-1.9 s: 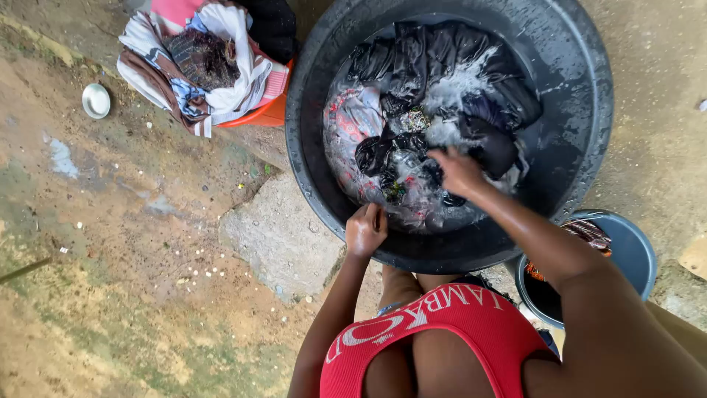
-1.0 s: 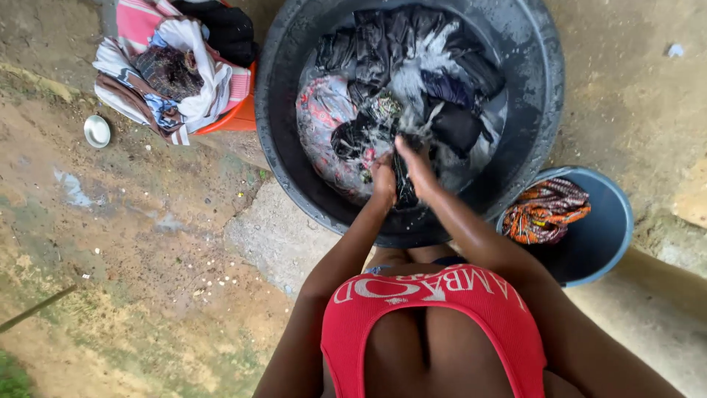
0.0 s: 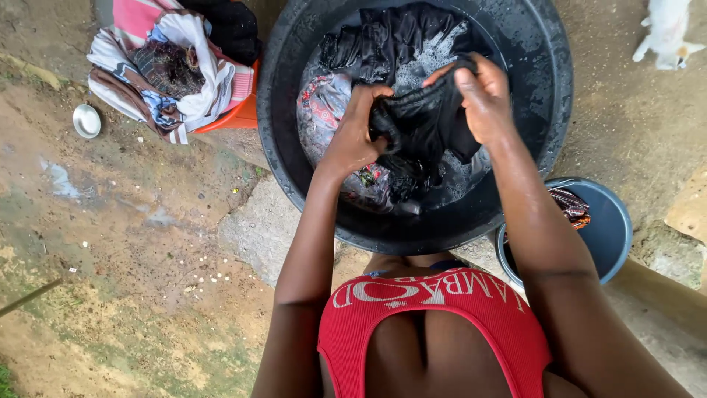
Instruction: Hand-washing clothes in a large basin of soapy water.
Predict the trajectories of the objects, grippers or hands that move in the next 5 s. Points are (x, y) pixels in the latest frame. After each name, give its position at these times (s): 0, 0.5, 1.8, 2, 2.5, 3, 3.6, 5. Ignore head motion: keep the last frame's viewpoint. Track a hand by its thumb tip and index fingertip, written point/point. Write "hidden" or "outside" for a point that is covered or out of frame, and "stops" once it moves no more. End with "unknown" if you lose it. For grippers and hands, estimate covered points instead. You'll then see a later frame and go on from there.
plain black garment: (425, 119) (405, 201) (415, 127) (435, 95) (417, 117) (391, 159) (396, 171) (409, 102)
left hand: (387, 138)/(390, 97) (399, 177)/(392, 155) (423, 152)/(398, 92) (428, 120)/(410, 90) (398, 99)/(419, 92) (364, 155)/(344, 130) (393, 122)/(391, 123) (377, 130)/(358, 105)
right hand: (445, 86)/(434, 84) (399, 179)/(391, 164) (413, 113)/(419, 94) (451, 116)/(469, 92) (458, 109)/(419, 141) (390, 130)/(382, 134) (375, 162)/(369, 142) (383, 110)/(384, 98)

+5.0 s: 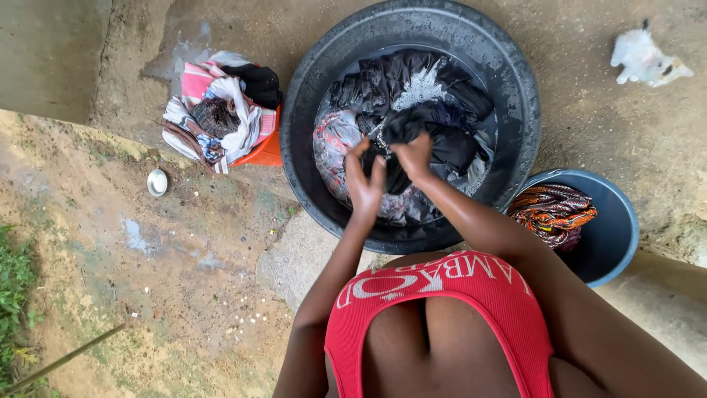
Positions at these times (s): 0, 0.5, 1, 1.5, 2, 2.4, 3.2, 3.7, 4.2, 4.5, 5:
plain black garment: (407, 135) (407, 137) (409, 152) (410, 151) (383, 242) (388, 228) (604, 250) stops
left hand: (383, 159)/(367, 142) (408, 176)/(398, 158) (415, 180)/(390, 158) (391, 165)/(392, 137) (406, 219)/(416, 201) (421, 220)/(422, 213) (394, 221)/(395, 219) (397, 224)/(395, 220) (399, 222)/(395, 219) (397, 215)/(394, 212) (396, 209)/(393, 216)
right hand: (391, 146)/(390, 137) (392, 154)/(392, 133) (421, 119)/(424, 118) (405, 140)/(404, 141) (406, 240)/(387, 229) (415, 226)/(394, 214) (438, 167)/(426, 175) (433, 153)/(437, 159) (431, 177)/(424, 184) (457, 147)/(454, 151) (405, 212)/(404, 195)

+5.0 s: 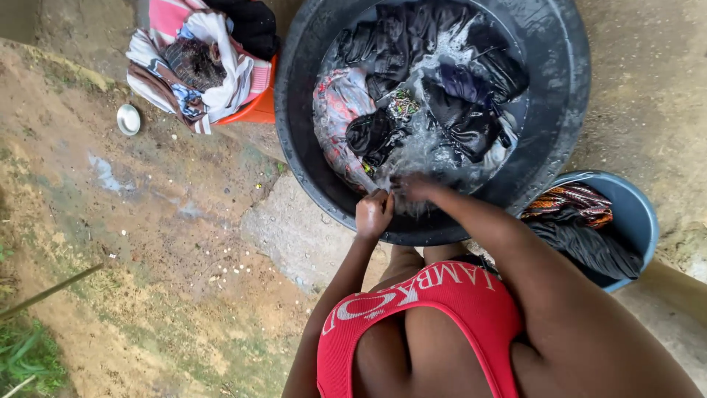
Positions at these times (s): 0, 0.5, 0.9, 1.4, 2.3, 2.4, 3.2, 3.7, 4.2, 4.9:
black garment with colorful patterned trim: (376, 133) (370, 134) (395, 161) (373, 227) (417, 246) (417, 275) (442, 261) (426, 250) (436, 202) (419, 224)
left hand: (392, 192)/(388, 198) (390, 191)/(387, 200) (395, 191)/(389, 201) (421, 171)/(369, 129) (394, 146)/(408, 135) (398, 148)/(411, 136) (381, 148)/(396, 70) (418, 138)/(413, 123) (407, 145)/(402, 137) (452, 165)/(399, 143)
right hand: (397, 186)/(397, 166) (402, 123)/(391, 103) (412, 178)/(417, 174) (380, 143)/(380, 129) (437, 197)/(456, 120) (411, 217)/(418, 123) (425, 164)/(392, 147) (393, 161)/(384, 155) (380, 160)/(387, 152) (392, 155)/(413, 136)

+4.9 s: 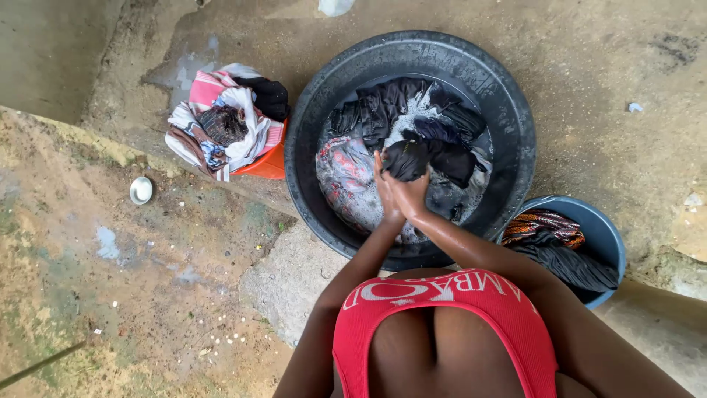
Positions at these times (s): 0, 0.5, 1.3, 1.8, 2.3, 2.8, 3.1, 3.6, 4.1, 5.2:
black garment with colorful patterned trim: (405, 164) (390, 188) (368, 150) (403, 156) (449, 135) (436, 176) (421, 155) (403, 137) (400, 164) (589, 233)
left hand: (436, 177)/(392, 158) (412, 191)/(413, 176) (403, 169)/(405, 160) (409, 170)/(411, 161) (418, 181)/(388, 148) (361, 171)/(384, 166) (376, 179)/(397, 172) (415, 202)/(418, 198) (408, 203)/(408, 202) (385, 217)/(379, 215)
right hand: (386, 167)/(403, 153) (388, 201)/(390, 169) (401, 200)/(381, 163) (383, 188)/(387, 174) (398, 168)/(400, 160) (384, 194)/(387, 188) (388, 195)/(384, 184) (387, 191)/(392, 195) (385, 196)/(389, 193) (539, 252)/(549, 252)

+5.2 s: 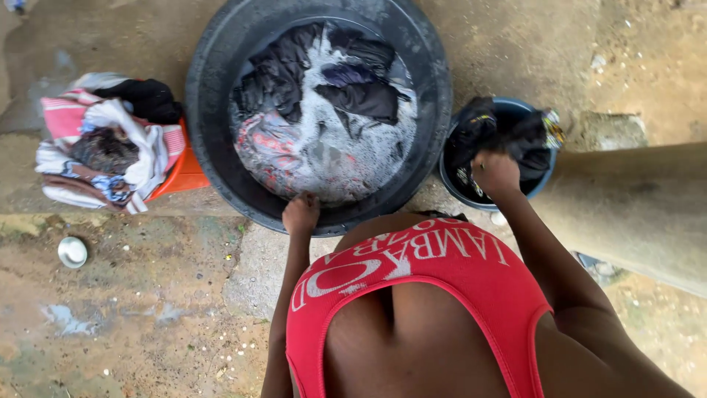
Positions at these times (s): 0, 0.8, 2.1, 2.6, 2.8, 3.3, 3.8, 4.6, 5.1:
black garment with colorful patterned trim: (503, 138) (494, 168) (471, 188) stops
gray and pink patterned garment: (274, 153) (274, 153) (309, 185) (412, 95) (381, 134) (306, 165) (321, 187) (357, 191) (348, 210)
left hand: (317, 198)/(311, 198) (309, 207)/(306, 211) (330, 206)/(287, 177) (328, 167)/(325, 158) (309, 167)/(307, 158) (276, 168)/(283, 154) (264, 173)/(260, 143) (329, 169)/(320, 163) (310, 185)/(311, 182)
right hand: (470, 172)/(479, 167) (469, 178)/(476, 151) (297, 190)/(294, 189) (434, 79)/(389, 70) (423, 90)/(426, 97) (326, 214)/(293, 167) (324, 193)/(304, 195) (326, 208)/(325, 198) (298, 245)/(264, 208)

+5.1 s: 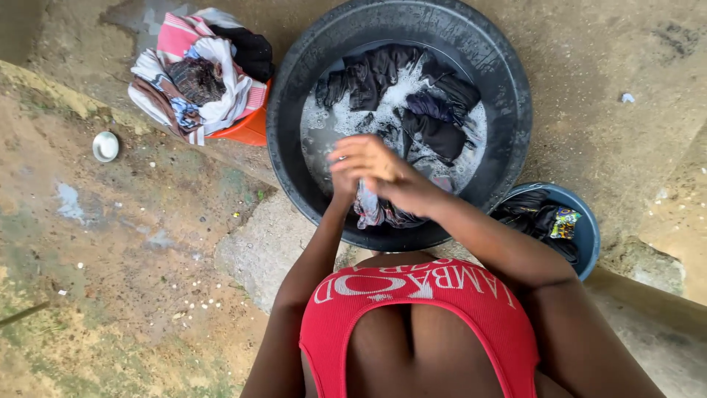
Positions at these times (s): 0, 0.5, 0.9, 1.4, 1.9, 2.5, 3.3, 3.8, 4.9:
gray and pink patterned garment: (381, 202) (387, 197) (388, 202) (383, 162) (329, 198) (302, 174) (305, 186) (343, 159) (361, 145)
left hand: (362, 163)/(363, 160) (359, 168)/(355, 165) (359, 170)/(351, 165) (390, 163)/(366, 144) (377, 195)/(368, 178) (361, 156)/(353, 146) (299, 187)/(293, 174) (387, 173)/(379, 142) (384, 149)/(379, 130)
right hand: (376, 197)/(344, 156) (397, 284)/(302, 225) (330, 254)/(298, 197) (378, 175)/(384, 154) (336, 204)/(342, 172) (374, 179)/(386, 132) (400, 141)/(390, 133) (384, 131)/(377, 134) (365, 170)/(371, 157)

